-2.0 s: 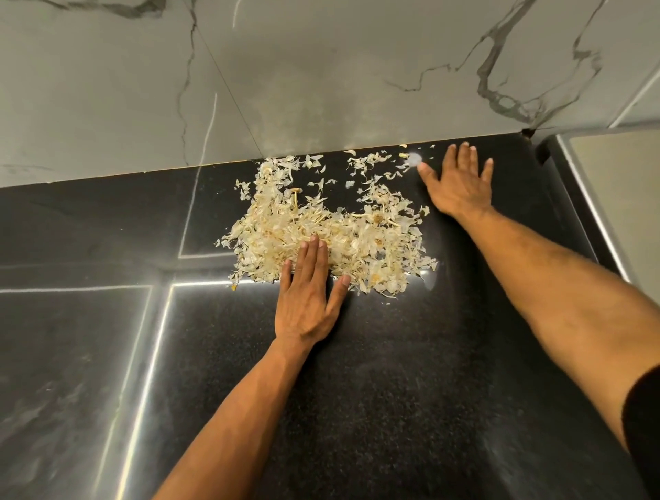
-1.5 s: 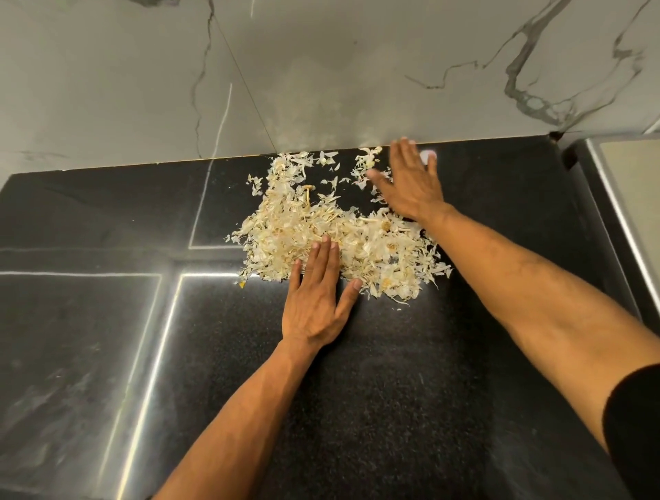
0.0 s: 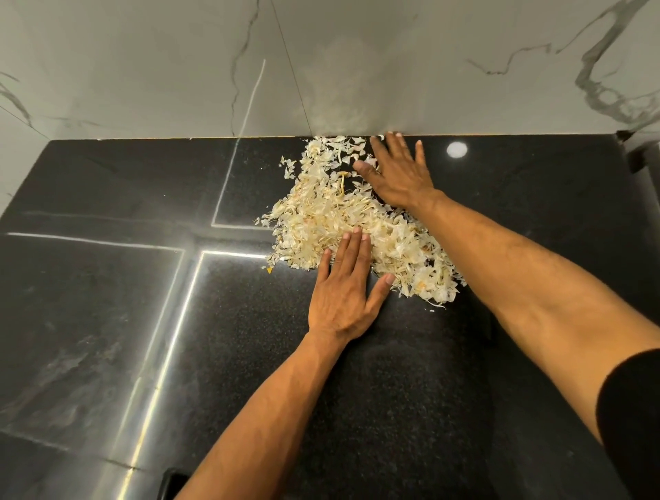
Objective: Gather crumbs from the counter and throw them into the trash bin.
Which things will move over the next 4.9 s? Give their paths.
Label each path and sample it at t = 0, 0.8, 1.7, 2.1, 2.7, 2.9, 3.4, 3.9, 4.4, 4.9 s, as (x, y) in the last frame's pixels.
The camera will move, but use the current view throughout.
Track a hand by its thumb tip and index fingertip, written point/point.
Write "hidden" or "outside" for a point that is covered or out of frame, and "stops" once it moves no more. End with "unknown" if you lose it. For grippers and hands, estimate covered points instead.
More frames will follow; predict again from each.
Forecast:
pile of pale garlic peels: (356, 222) (358, 232) (354, 233) (350, 239) (354, 238) (346, 238) (367, 240) (366, 237) (365, 235) (359, 239)
left hand: (390, 274)/(364, 231) (310, 251)/(284, 216) (301, 244)/(273, 215) (296, 243)/(269, 216) stops
right hand: (356, 163)/(372, 136) (323, 177)/(324, 142) (290, 180)/(286, 150) (278, 193)/(270, 167) (266, 185)/(258, 169) (249, 187)/(244, 169) (302, 190)/(293, 173) (329, 192)/(327, 163) (384, 204)/(383, 170) (421, 224)/(429, 188)

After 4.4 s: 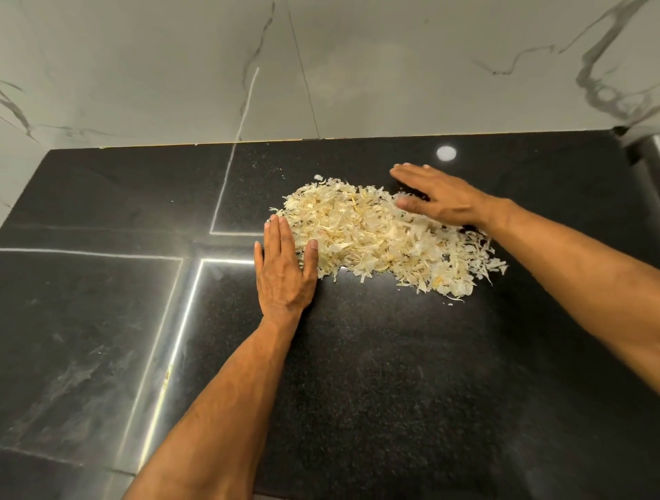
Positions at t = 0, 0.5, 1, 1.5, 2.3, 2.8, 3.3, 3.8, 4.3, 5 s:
pile of pale garlic peels: (379, 232) (374, 235) (361, 230) (351, 227) (351, 227) (340, 225) (343, 207) (349, 215) (345, 215) (343, 269)
left hand: (314, 241)/(280, 217) (312, 241)/(279, 218) (311, 240)/(277, 217) (312, 240)/(279, 216) (312, 242)/(282, 218) (295, 218)/(272, 196) (331, 203)/(329, 190) (330, 205)/(341, 195) (328, 201)/(339, 196) (323, 259)/(341, 255)
right hand: (400, 199)/(393, 168) (440, 217)/(439, 184) (406, 243)/(436, 201) (369, 272)/(403, 202) (372, 287)/(419, 216) (366, 224)/(403, 189) (343, 201)/(348, 191) (359, 201)/(352, 193) (354, 198)/(342, 193) (353, 248)/(338, 249)

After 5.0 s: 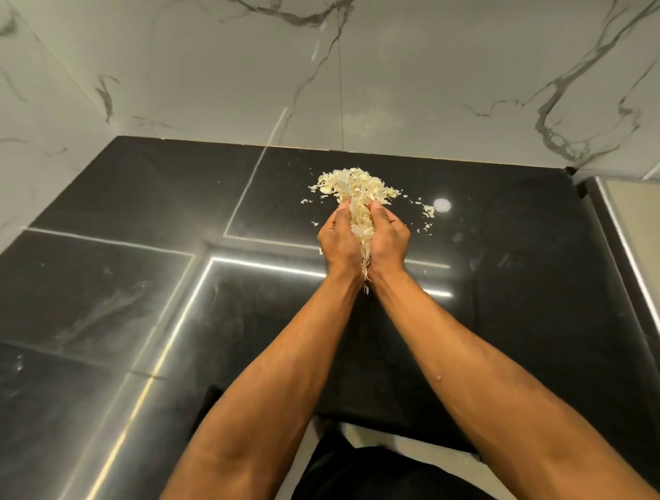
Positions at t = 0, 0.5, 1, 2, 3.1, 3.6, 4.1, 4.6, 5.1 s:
pile of pale garlic peels: (361, 222) (377, 329) outside outside outside outside outside hidden hidden
left hand: (349, 209)/(363, 205) (341, 285)/(359, 281) outside outside outside outside outside outside (345, 402)/(322, 365)
right hand: (370, 207)/(360, 204) (366, 275)/(355, 276) (276, 470)/(258, 496) outside outside outside outside outside (384, 387)/(373, 357)

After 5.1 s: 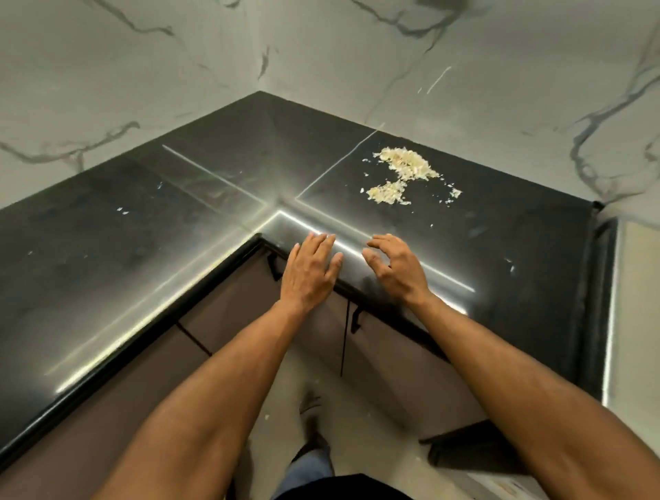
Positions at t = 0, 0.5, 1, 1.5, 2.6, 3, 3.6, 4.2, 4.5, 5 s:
handful of pale garlic peels: (404, 168) (404, 168) (404, 168) (398, 165) (390, 191) (393, 192) (393, 187) (392, 195) (388, 195) (382, 193)
left hand: (337, 254)/(331, 233) (359, 195)/(358, 181) (368, 179)/(364, 167) (364, 171)/(360, 161) (364, 164)/(354, 157) stops
right hand: (365, 252)/(366, 247) (389, 197)/(393, 196) (436, 184)/(457, 182) (412, 162)/(436, 161) (373, 170)/(365, 169) (396, 154)/(402, 153) (388, 146)/(393, 142) (384, 165)/(372, 160) (392, 173)/(376, 165) (390, 178)/(389, 170)

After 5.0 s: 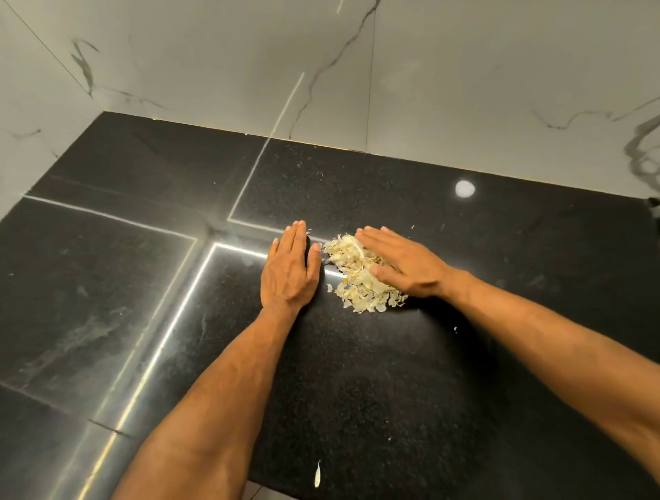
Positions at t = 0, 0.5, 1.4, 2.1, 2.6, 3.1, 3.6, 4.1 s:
handful of pale garlic peels: (361, 275) (368, 273) (362, 273) (309, 348) outside outside outside outside
left hand: (313, 244)/(299, 221) (356, 240)/(348, 220) (333, 256)/(358, 241) (269, 339)/(292, 310) outside outside outside outside
right hand: (371, 265)/(359, 231) (387, 252)/(393, 233) (372, 249)/(362, 247) (321, 315)/(299, 314) outside outside outside outside

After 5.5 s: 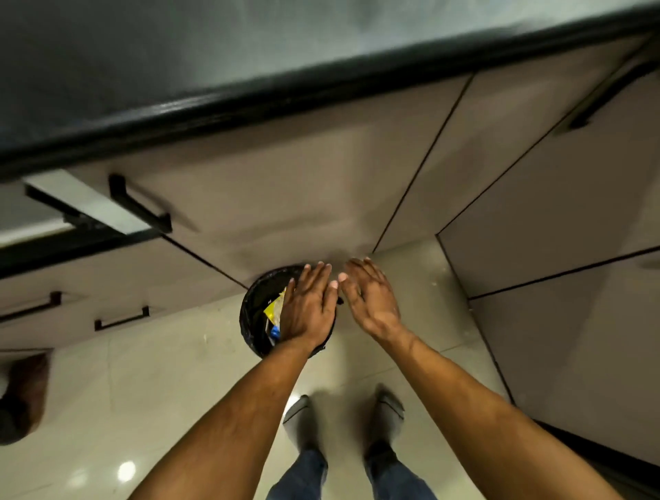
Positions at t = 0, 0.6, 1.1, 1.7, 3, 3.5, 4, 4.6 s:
left hand: (332, 283)/(327, 265) outside outside outside outside outside outside outside
right hand: (342, 276)/(343, 268) outside outside outside outside outside outside outside

